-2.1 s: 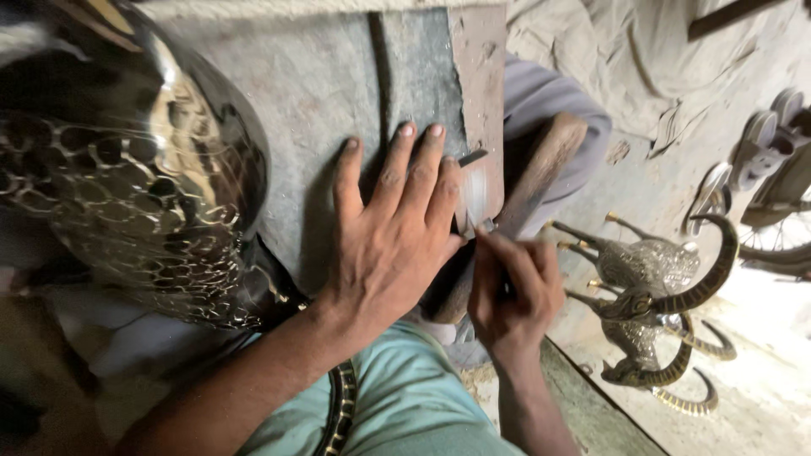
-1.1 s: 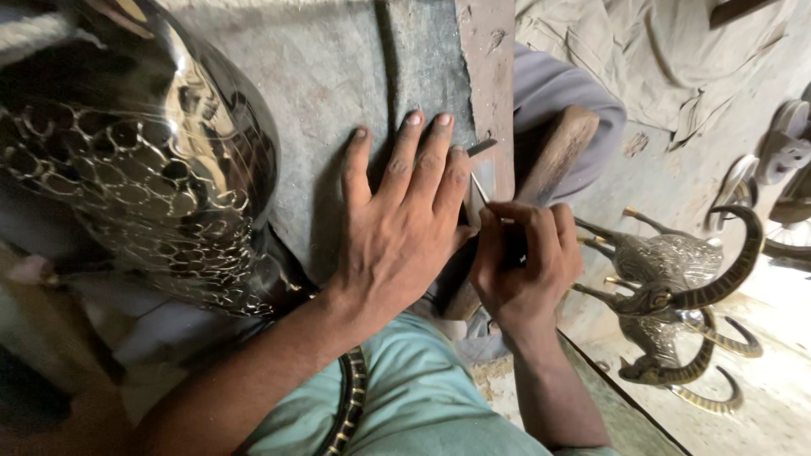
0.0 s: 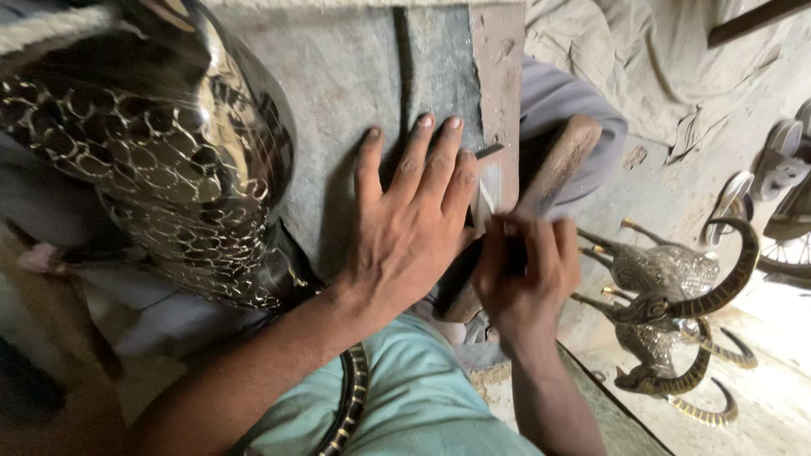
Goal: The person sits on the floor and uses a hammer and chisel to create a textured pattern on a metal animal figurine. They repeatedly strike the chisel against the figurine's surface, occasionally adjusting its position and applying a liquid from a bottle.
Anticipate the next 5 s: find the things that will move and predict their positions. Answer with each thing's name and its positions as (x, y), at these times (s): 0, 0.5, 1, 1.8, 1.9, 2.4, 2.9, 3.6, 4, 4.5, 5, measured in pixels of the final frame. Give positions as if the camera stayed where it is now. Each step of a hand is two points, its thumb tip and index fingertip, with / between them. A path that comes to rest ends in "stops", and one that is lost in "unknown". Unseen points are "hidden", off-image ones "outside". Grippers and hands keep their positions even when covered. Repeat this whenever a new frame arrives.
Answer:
small wooden-handled chisel: (494, 215) (508, 259) (492, 240) (493, 200) (507, 175) (441, 287) outside (163, 88) (187, 72) (327, 68) (344, 109)
flat wooden mallet stick: (547, 184) (547, 184) (547, 184) (547, 184) (547, 184) (547, 184) (507, 199) (541, 70) outside (452, 117) (445, 207)
left hand: (468, 204)/(462, 154) (476, 235)/(464, 158) (468, 207)/(461, 157) (461, 192)/(463, 149) (456, 200)/(458, 154) (432, 331)/(437, 278) outside (236, 113)/(164, 45) (244, 109)/(187, 21) (304, 122)/(287, 67) (306, 131)/(316, 107)
right hand: (495, 222)/(502, 218) (501, 264)/(510, 243) (493, 240)/(492, 220) (497, 204)/(495, 189) (514, 192)/(513, 163) (480, 276)/(554, 237) (452, 258)/(513, 225) (503, 163)/(566, 103) (540, 91)/outside (474, 192)/(502, 116) (417, 290)/(441, 214)

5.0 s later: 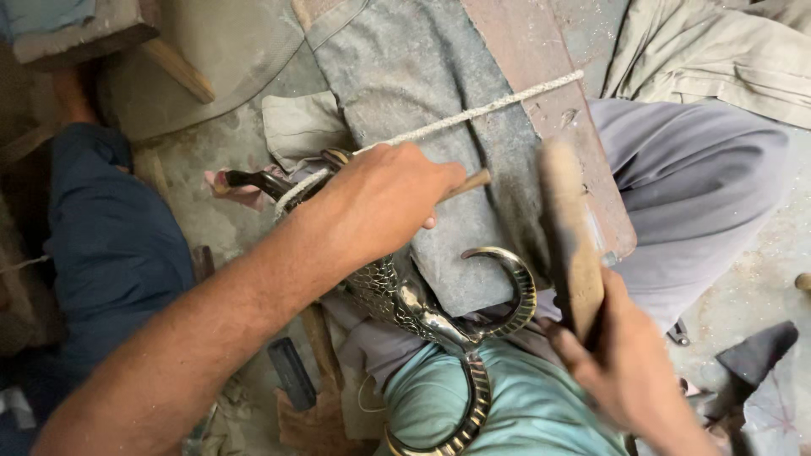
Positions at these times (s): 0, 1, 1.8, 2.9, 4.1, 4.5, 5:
small wooden-handled chisel: (464, 185) (460, 178) (377, 141) (448, 168) (425, 136) (364, 95) (372, 129)
flat wooden mallet stick: (573, 253) (584, 252) (620, 126) (571, 208) (542, 161) (569, 127) (554, 64)
left hand: (439, 204)/(445, 188) (430, 196)/(443, 176) (396, 174)/(365, 148) (430, 202)/(426, 167) (418, 177)/(406, 145) (394, 137)/(367, 119) (398, 162)/(369, 137)
right hand: (556, 335)/(576, 262) (541, 308)/(573, 255) (577, 226)/(631, 114) (580, 286)/(605, 223) (581, 243)/(596, 163) (599, 224)/(615, 139) (600, 144)/(603, 53)

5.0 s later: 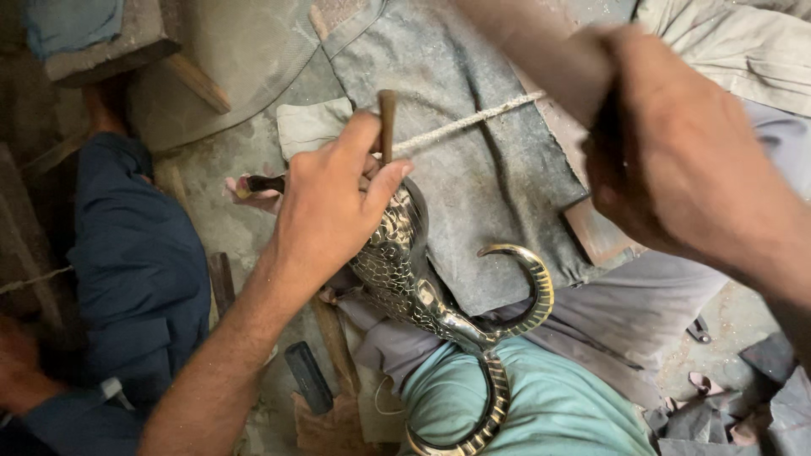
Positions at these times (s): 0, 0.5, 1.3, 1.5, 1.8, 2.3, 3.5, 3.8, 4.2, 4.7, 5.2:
black and gold metal ibex figurine: (390, 253) (390, 253) (390, 253) (390, 253) (390, 253) (390, 253) (415, 286) (473, 293) (482, 323) stops
small wooden-handled chisel: (385, 130) (426, 126) (442, 150) (450, 158) (449, 160) (313, 251) (321, 252) (360, 241) (335, 273) (526, 211) (536, 212)
flat wooden mallet stick: (558, 63) (547, 123) (577, 149) (560, 162) (594, 176) (576, 362) (593, 403) (654, 452) (764, 327) (755, 194) (691, 167)
left hand: (410, 162)/(382, 138) (425, 159)/(409, 125) (441, 189)/(421, 160) (444, 193)/(427, 162) (444, 188)/(429, 159) (327, 244)/(320, 242) (331, 263)/(313, 234) (364, 266)/(357, 240) (371, 288)/(354, 262) (535, 255)/(516, 208) (532, 256)/(516, 218)
right hand: (605, 138)/(604, 51) (615, 182)/(616, 109) (618, 226)/(634, 153) (604, 226)/(617, 163) (643, 237)/(661, 177) (616, 413)/(606, 363) (639, 428)/(605, 378) outside/(682, 430) (749, 402)/(754, 348) (705, 278)/(740, 239) (692, 243)/(710, 191)

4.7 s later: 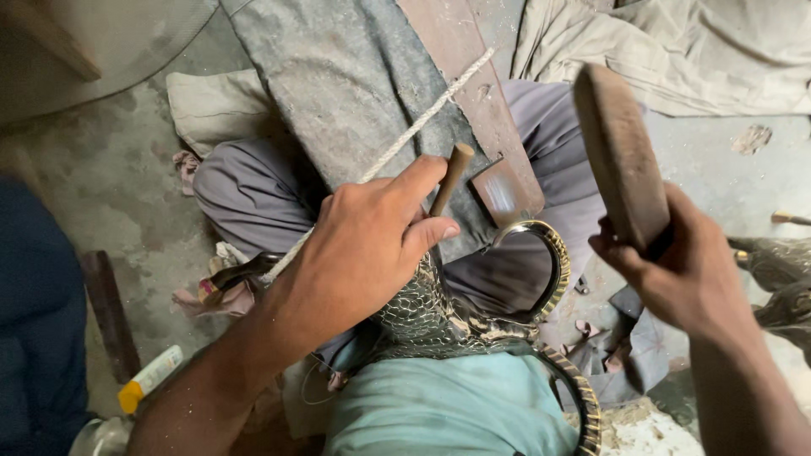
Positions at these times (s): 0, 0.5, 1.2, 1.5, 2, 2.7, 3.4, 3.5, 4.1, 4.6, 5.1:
small wooden-handled chisel: (447, 184) (456, 187) (471, 224) (481, 246) (498, 278) (325, 233) (363, 272) (357, 273) (242, 262) (228, 218) (242, 258)
flat wooden mallet stick: (627, 171) (580, 149) (617, 210) (620, 220) (582, 294) (652, 220) (350, 220) (342, 225) (602, 103) (693, 113) (669, 291)
left hand: (458, 227)/(438, 181) (454, 230)/(438, 194) (453, 255)/(471, 211) (453, 269)/(472, 235) (441, 273)/(480, 266) (372, 249)/(348, 235) (397, 259)/(377, 256) (394, 261)/(373, 254) (290, 249)/(263, 248) (275, 221)/(248, 208) (269, 272)/(234, 249)
right hand: (594, 244)/(617, 210) (584, 216)/(595, 170) (580, 267)/(603, 224) (585, 274)/(602, 241) (583, 279)/(606, 269) (607, 262)/(637, 230) (457, 157)/(400, 113) (402, 151)/(352, 120) (667, 135)/(665, 79) (694, 179)/(721, 127) (635, 315)/(628, 287)

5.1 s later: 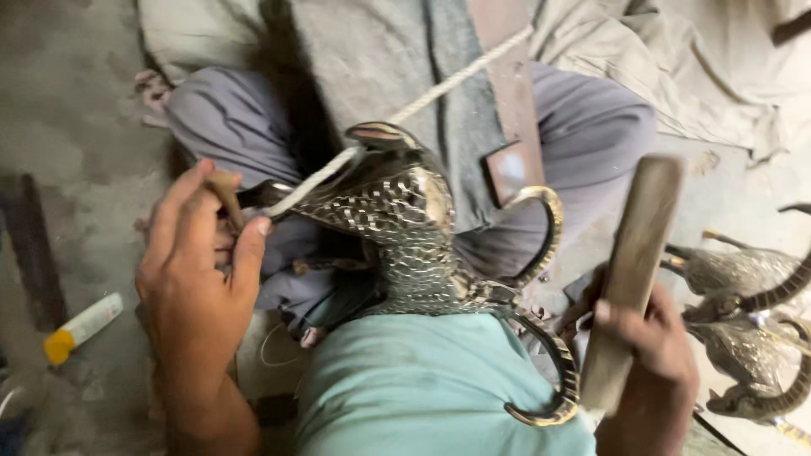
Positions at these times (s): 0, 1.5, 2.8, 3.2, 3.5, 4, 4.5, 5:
black and gold metal ibex figurine: (412, 234) (401, 134) (397, 157) (388, 139) (392, 129) stops
small wooden-handled chisel: (229, 203) (187, 7) outside outside outside outside (331, 78) (366, 76)
flat wooden mallet stick: (631, 285) (670, 302) (684, 250) (620, 177) (605, 132) (573, 104) outside outside
left hand: (256, 223)/(221, 192) (212, 22)/(180, 6) (177, 2)/outside outside outside outside (342, 117)/(323, 70) (383, 133)/(331, 86)
right hand: (600, 304)/(594, 278) (523, 332)/(566, 286) (577, 300)/(580, 264) (568, 232)/(597, 198) (569, 201)/(591, 171) (536, 201)/(567, 144) outside (361, 55)/(358, 62)

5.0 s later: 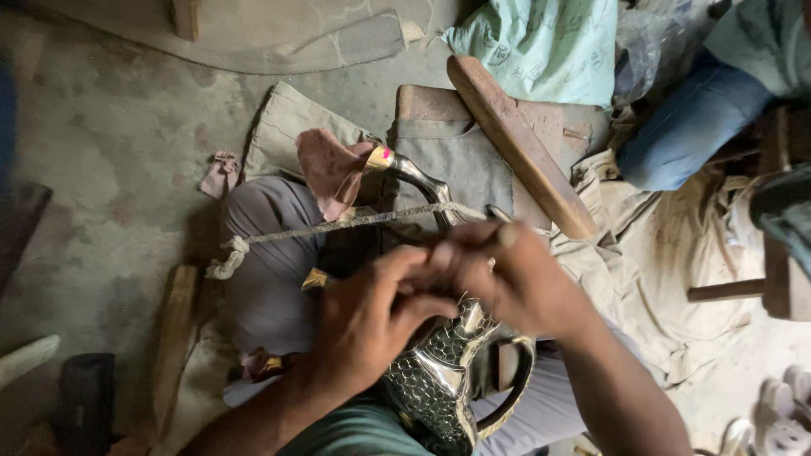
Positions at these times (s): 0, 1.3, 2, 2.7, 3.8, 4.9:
black and gold metal ibex figurine: (444, 342) (463, 319) (464, 319) (464, 320) (457, 319) (457, 319)
small wooden-handled chisel: (444, 260) (498, 123) (501, 120) (501, 126) (603, 228) (125, 277)
flat wooden mallet stick: (520, 146) (520, 146) (520, 146) (520, 146) (520, 146) (615, 350)
left hand: (440, 304)/(414, 256) (352, 301)/(341, 273) (353, 301)/(343, 273) (355, 301)/(345, 274) (393, 315)/(377, 273) (180, 269)/(138, 258)
right hand: (451, 250)/(437, 243) (445, 150)/(446, 151) (459, 148)/(459, 154) (451, 147)/(452, 153) (516, 271)/(518, 265) (576, 371)/(588, 366)

